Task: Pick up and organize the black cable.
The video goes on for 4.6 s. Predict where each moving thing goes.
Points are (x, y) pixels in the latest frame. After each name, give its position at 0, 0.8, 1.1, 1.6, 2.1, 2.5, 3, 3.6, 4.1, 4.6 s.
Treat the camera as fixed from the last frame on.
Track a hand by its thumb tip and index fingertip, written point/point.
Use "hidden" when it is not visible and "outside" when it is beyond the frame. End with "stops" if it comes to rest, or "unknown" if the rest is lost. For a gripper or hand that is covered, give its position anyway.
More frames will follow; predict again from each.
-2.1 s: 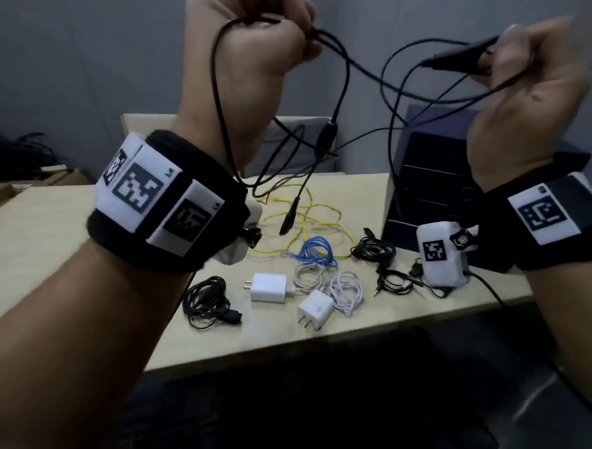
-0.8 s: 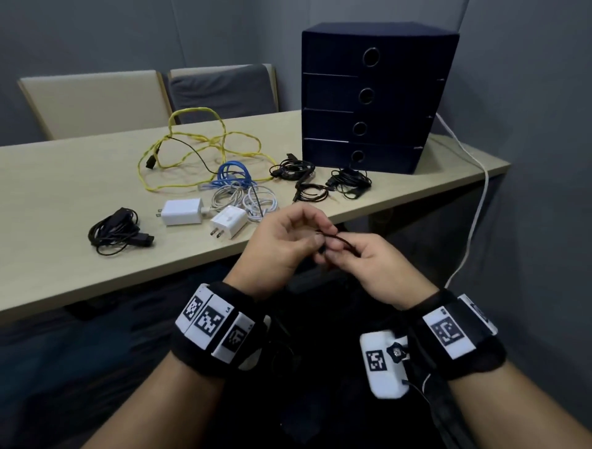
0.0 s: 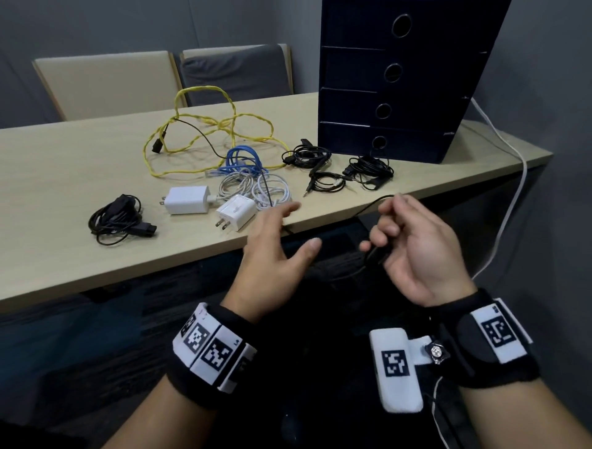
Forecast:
black cable with inline control: (374, 254) (325, 253) (255, 190) (239, 185) (232, 178) (262, 154) (228, 193) (168, 161) (148, 171) (148, 169)
left hand: (321, 243)/(310, 213) (330, 262)/(314, 277) (223, 190)/(237, 223) (222, 196)/(211, 213) (220, 191)/(217, 197) (227, 200)/(232, 190) (220, 195)/(229, 189) (176, 168)/(182, 144) (148, 173)/(148, 146) (153, 170)/(156, 147)
right hand: (392, 194)/(383, 209) (368, 222)/(379, 245) (358, 236)/(365, 238) (264, 217)/(274, 212) (277, 199)/(281, 205) (293, 138)/(289, 132) (281, 150)/(275, 158) (187, 121)/(188, 139) (146, 135)/(155, 136) (154, 79)/(137, 69)

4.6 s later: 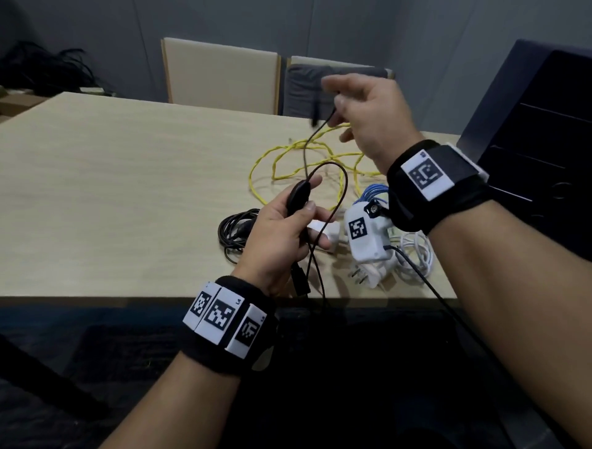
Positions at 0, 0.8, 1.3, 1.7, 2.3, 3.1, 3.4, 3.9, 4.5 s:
black cable with inline control: (301, 194) (481, 243) (560, 359) (497, 360) (433, 352) (404, 351) (393, 356) (405, 375) (442, 394)
left hand: (314, 202)/(325, 177) (501, 265)/(527, 253) (555, 369)/(573, 367) (492, 334)/(498, 386) (448, 350)/(468, 348) (430, 367)/(421, 323) (400, 355)/(392, 314) (405, 391)/(422, 349) (446, 408)/(456, 427)
right hand: (338, 103)/(323, 88) (547, 240)/(540, 264) outside (523, 343)/(518, 358) (465, 352)/(461, 367) (424, 421)/(419, 425) outside outside (467, 378)/(479, 394)

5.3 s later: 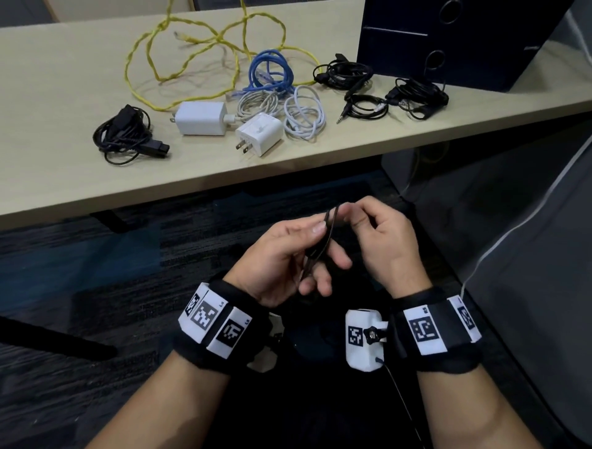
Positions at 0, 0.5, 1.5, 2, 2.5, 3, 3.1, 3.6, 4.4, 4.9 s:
black cable with inline control: (321, 244) (306, 217) (336, 246) (314, 210) (315, 213) (336, 244) (340, 240) (334, 235) stops
left hand: (323, 227)/(349, 208) (313, 205)/(319, 180) (334, 226)/(359, 242) (319, 212)/(324, 173) (323, 225)/(322, 187) (324, 228)/(347, 253) (325, 230)/(343, 242) (327, 217)/(336, 234) (319, 208)/(339, 212) (328, 229)/(340, 211)
right hand: (345, 207)/(344, 224) (329, 250)/(319, 246) (355, 212)/(363, 220) (337, 241)/(337, 256) (326, 290)/(334, 299) (367, 200)/(371, 208) (360, 206)/(357, 210) (335, 230)/(332, 225) (343, 221)/(324, 220) (346, 224)/(332, 223)

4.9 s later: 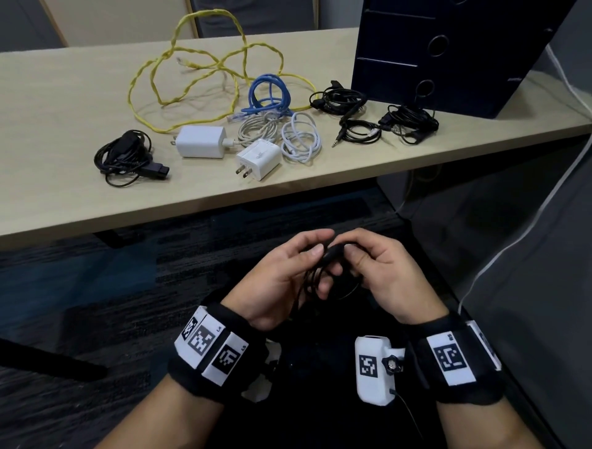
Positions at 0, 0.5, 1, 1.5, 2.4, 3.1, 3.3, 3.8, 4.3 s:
black cable with inline control: (327, 261) (329, 258) (306, 240) (303, 246) (319, 242) (277, 228) (306, 246) (303, 256) (250, 238)
left hand: (323, 251)/(335, 233) (310, 233)/(324, 234) (290, 218)/(297, 203) (311, 240)/(325, 230) (303, 220)/(316, 201) (270, 209)/(275, 189) (306, 245)/(323, 220) (280, 220)/(286, 202) (232, 216)/(237, 211)
right hand: (341, 245)/(327, 245) (341, 242)/(332, 238) (331, 256)/(321, 271) (303, 299)/(323, 313) (333, 250)/(334, 271) (307, 322)/(306, 318) (327, 289)/(322, 288) (351, 267)/(358, 276) (487, 244)/(475, 254)

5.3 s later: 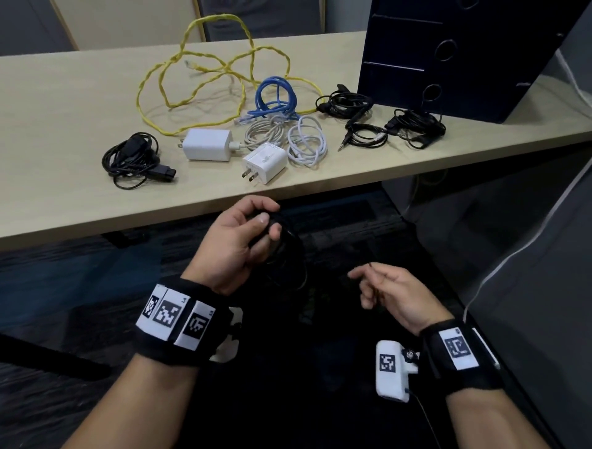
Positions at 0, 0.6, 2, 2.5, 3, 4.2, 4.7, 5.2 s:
black cable with inline control: (287, 252) (302, 261) (333, 249) (301, 258) (339, 255) (386, 241) (351, 213) (356, 226)
left hand: (268, 217)/(276, 212) (268, 239)/(292, 242) (263, 212)/(273, 230) (269, 216)/(278, 235) (326, 250)/(330, 263) (348, 265)/(351, 240) (355, 215)/(360, 216) (346, 223)/(335, 222)
right hand: (362, 270)/(350, 268) (349, 285)/(337, 267) (500, 247)/(480, 261) (445, 251)/(449, 263) (367, 254)/(336, 265) (403, 217)/(400, 232) (345, 225)/(362, 220) (366, 223)/(357, 222)

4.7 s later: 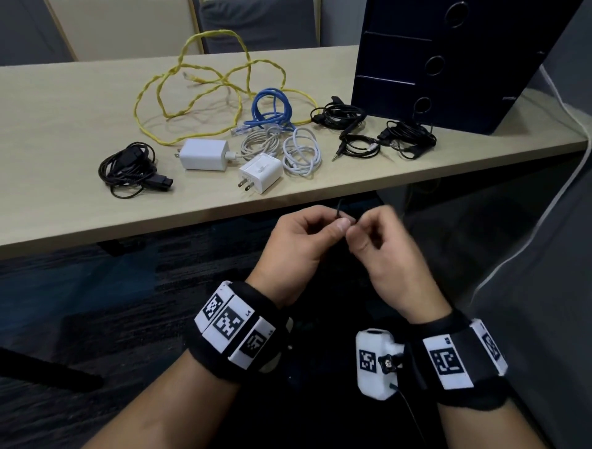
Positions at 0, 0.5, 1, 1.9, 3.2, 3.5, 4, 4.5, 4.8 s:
black cable with inline control: (344, 222) (349, 235) (342, 240) (340, 248) (289, 228) (275, 227) (338, 253) (301, 192) (266, 191)
left hand: (348, 224)/(353, 225) (339, 232)/(328, 231) (338, 246)/(362, 230) (333, 241)/(347, 237) (281, 202)/(270, 176) (260, 191)/(257, 171) (331, 252)/(350, 261) (288, 176)/(319, 149) (247, 161)/(241, 132)
right hand: (338, 234)/(355, 229) (359, 232)/(349, 231) (358, 224)/(351, 238) (345, 260)/(347, 266) (304, 311)/(313, 324) (300, 314)/(317, 326) (350, 235)/(366, 243) (345, 248)/(343, 277) (324, 299)/(335, 315)

